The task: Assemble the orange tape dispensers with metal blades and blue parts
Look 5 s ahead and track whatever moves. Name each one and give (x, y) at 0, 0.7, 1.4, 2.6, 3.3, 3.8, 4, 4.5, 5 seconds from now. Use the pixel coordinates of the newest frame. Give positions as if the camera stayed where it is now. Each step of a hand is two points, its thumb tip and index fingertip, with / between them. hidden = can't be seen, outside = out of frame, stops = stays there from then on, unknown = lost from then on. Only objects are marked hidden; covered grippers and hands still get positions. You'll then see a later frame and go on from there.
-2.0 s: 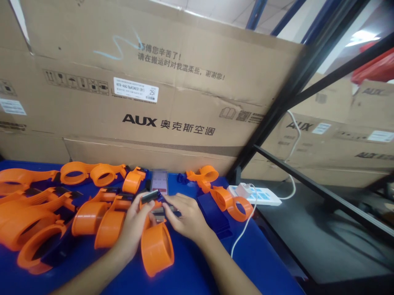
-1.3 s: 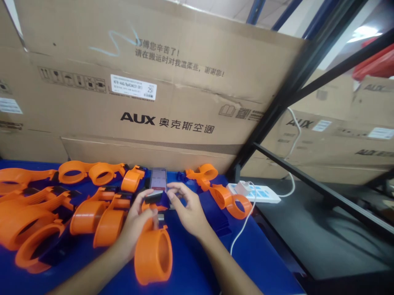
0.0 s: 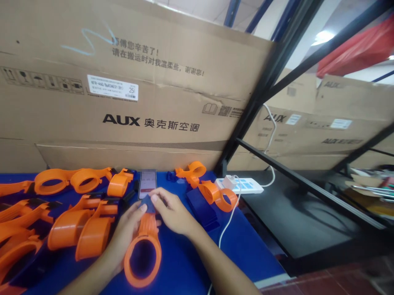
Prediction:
orange tape dispenser: (144, 250) (144, 248) (143, 247) (147, 237) (160, 218) (160, 214) (150, 209) (143, 200) (143, 200)
small blue side cap: (148, 204) (144, 202) (146, 202) (137, 200) (135, 203) (136, 204) (132, 211) hidden hidden
blue plastic cover: (201, 206) (195, 197) (190, 191) (148, 194) (156, 197) (155, 197) (155, 201) (150, 206) (150, 207)
left hand: (148, 203)/(151, 199) (144, 201)/(150, 201) (145, 201)/(148, 198) (137, 201)/(141, 190) (138, 200)/(139, 192) (138, 203)/(135, 191) (137, 210)/(130, 188) (140, 203)/(130, 193) (139, 201)/(131, 192)
right hand: (152, 195)/(150, 198) (193, 186)/(196, 190) (191, 184)/(195, 191) (153, 201)/(148, 186) (161, 202)/(157, 192) (161, 201)/(156, 190) (158, 211)/(155, 186) (157, 215)/(150, 194) (155, 216)/(149, 192)

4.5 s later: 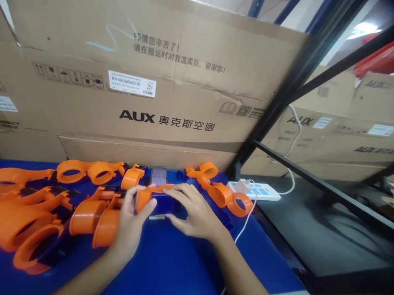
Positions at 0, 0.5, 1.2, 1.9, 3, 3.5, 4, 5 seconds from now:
orange tape dispenser: (156, 197) (156, 197) (170, 215) (171, 203) (128, 230) (110, 235) (115, 234) (115, 234)
orange tape dispenser: (108, 225) (108, 225) (108, 225) (108, 225) (108, 225) (87, 227) stops
orange tape dispenser: (88, 215) (88, 215) (88, 215) (88, 215) (88, 215) (65, 218) stops
blue plastic cover: (166, 204) (167, 205) (165, 195) hidden hidden hidden hidden hidden
black blade guard: hidden hidden hidden hidden hidden hidden (139, 189) (153, 204)
left hand: (154, 200)/(144, 189) (153, 198)/(144, 188) (161, 210)/(151, 180) (157, 203)/(163, 197) (181, 285)/(193, 288) (181, 289)/(195, 289) (181, 283)/(193, 287) (177, 255)/(187, 259)
right hand: (170, 213)/(164, 192) (169, 214)/(164, 190) (175, 190)/(172, 205) (177, 188)/(172, 179) (124, 215)/(145, 193) (106, 223)/(132, 197) (132, 201)/(132, 202) (167, 194)/(168, 190)

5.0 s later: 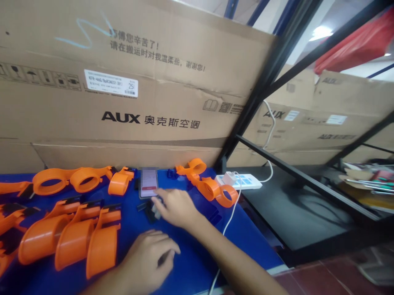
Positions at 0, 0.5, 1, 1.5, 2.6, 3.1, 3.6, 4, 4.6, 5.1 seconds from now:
orange tape dispenser: (207, 188) (198, 179) (188, 188) (155, 224) (145, 245) (141, 246) (143, 246) (146, 246) (145, 248) (149, 245)
metal blade: (169, 203) (169, 203) (169, 203) (169, 203) (167, 192) (170, 192) (170, 193) (168, 196) (169, 196) (162, 195)
left hand: (170, 252)/(180, 255) (169, 230)/(172, 234) (164, 222)/(161, 201) (143, 208)/(147, 195) (142, 205)/(153, 221) (139, 203)/(153, 223) (138, 204)/(155, 221) (138, 203)/(154, 218) (141, 205)/(156, 229) (145, 203)/(155, 228)
right hand: (157, 195)/(159, 190) (199, 180)/(200, 176) (187, 182)/(183, 178) (177, 191)/(170, 185) (167, 190)/(167, 191) (172, 189)/(173, 192) (169, 191)/(172, 194) (168, 196)/(171, 199) (170, 196)/(172, 200) (169, 193)/(172, 196)

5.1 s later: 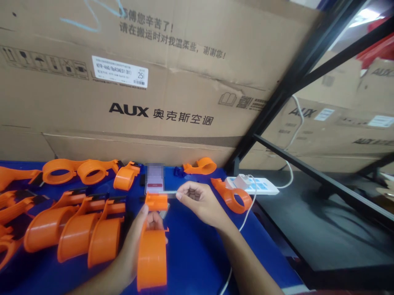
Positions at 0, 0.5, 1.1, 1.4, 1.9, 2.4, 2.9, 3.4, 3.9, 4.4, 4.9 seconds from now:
orange tape dispenser: (153, 248) (159, 249) (158, 262) (156, 261) (154, 252) (158, 248) (152, 248) stops
metal blade: (168, 193) (159, 195) (172, 206) (169, 204) (159, 194) hidden hidden hidden hidden hidden hidden
black blade guard: (141, 200) (141, 200) (141, 200) (144, 206) (175, 180) (158, 200) stops
left hand: (150, 202)/(159, 229) (152, 203)/(162, 229) (159, 217)/(168, 237) (156, 213)/(164, 239) (150, 205)/(159, 229) (153, 207)/(161, 214) (151, 202)/(160, 218) stops
right hand: (176, 193)/(179, 196) (171, 201)/(166, 206) (158, 208)/(153, 198) (157, 208)/(153, 204) (180, 185)/(178, 177) (170, 205)/(163, 194) (183, 185)/(180, 176) (182, 190)/(185, 193) (182, 190)/(184, 193) (180, 195)/(177, 194) (181, 192)/(183, 192)

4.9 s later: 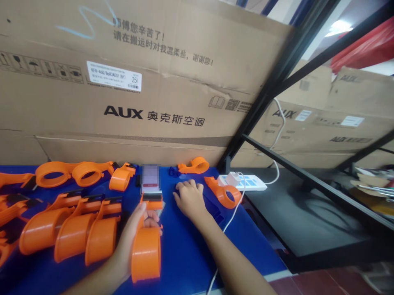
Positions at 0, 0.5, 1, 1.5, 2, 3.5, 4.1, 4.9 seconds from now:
orange tape dispenser: (147, 245) (151, 248) (154, 249) (156, 247) (156, 245) (158, 256) (155, 250) (168, 220)
small blue side cap: hidden (178, 186) (163, 196) (162, 197) (158, 200) (161, 209) (150, 204) (151, 188)
blue plastic cover: (214, 209) (214, 209) (214, 209) (214, 209) (214, 209) (214, 209) (214, 209) (195, 187)
left hand: (147, 201)/(155, 215) (150, 203)/(155, 214) (154, 204)/(151, 213) (156, 205)/(150, 195) (153, 201)/(149, 196) (160, 213)/(154, 190) (153, 201)/(159, 198) (156, 187)/(162, 182)
right hand: (176, 191)/(178, 190) (172, 185)/(174, 176) (166, 195)/(160, 200) (162, 199)/(154, 188) (163, 207)/(152, 188) (162, 198)/(158, 191) (174, 184)/(174, 186) (193, 177)/(188, 176)

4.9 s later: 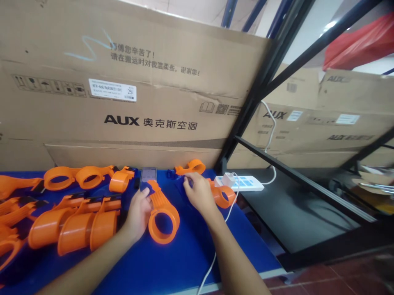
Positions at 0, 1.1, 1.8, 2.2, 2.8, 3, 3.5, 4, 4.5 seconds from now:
orange tape dispenser: (162, 217) hidden (160, 206) (159, 205) (146, 194) (144, 195) (162, 203) (158, 201) (191, 176)
black blade guard: hidden hidden hidden hidden hidden hidden hidden (131, 189) (174, 174)
small blue side cap: (146, 188) hidden (143, 193) (143, 197) hidden hidden hidden hidden hidden
blue plastic cover: (187, 186) (154, 190) (156, 188) (158, 189) (155, 196) (155, 197) (148, 189) (145, 187) (185, 174)
right hand: (187, 178)/(183, 177) (159, 195)/(154, 185) (163, 194)/(158, 186) (162, 201)/(160, 181) (159, 211)/(157, 184) (159, 212)/(156, 185) (166, 192)/(162, 181) (160, 201)/(159, 178) (191, 172)/(197, 165)

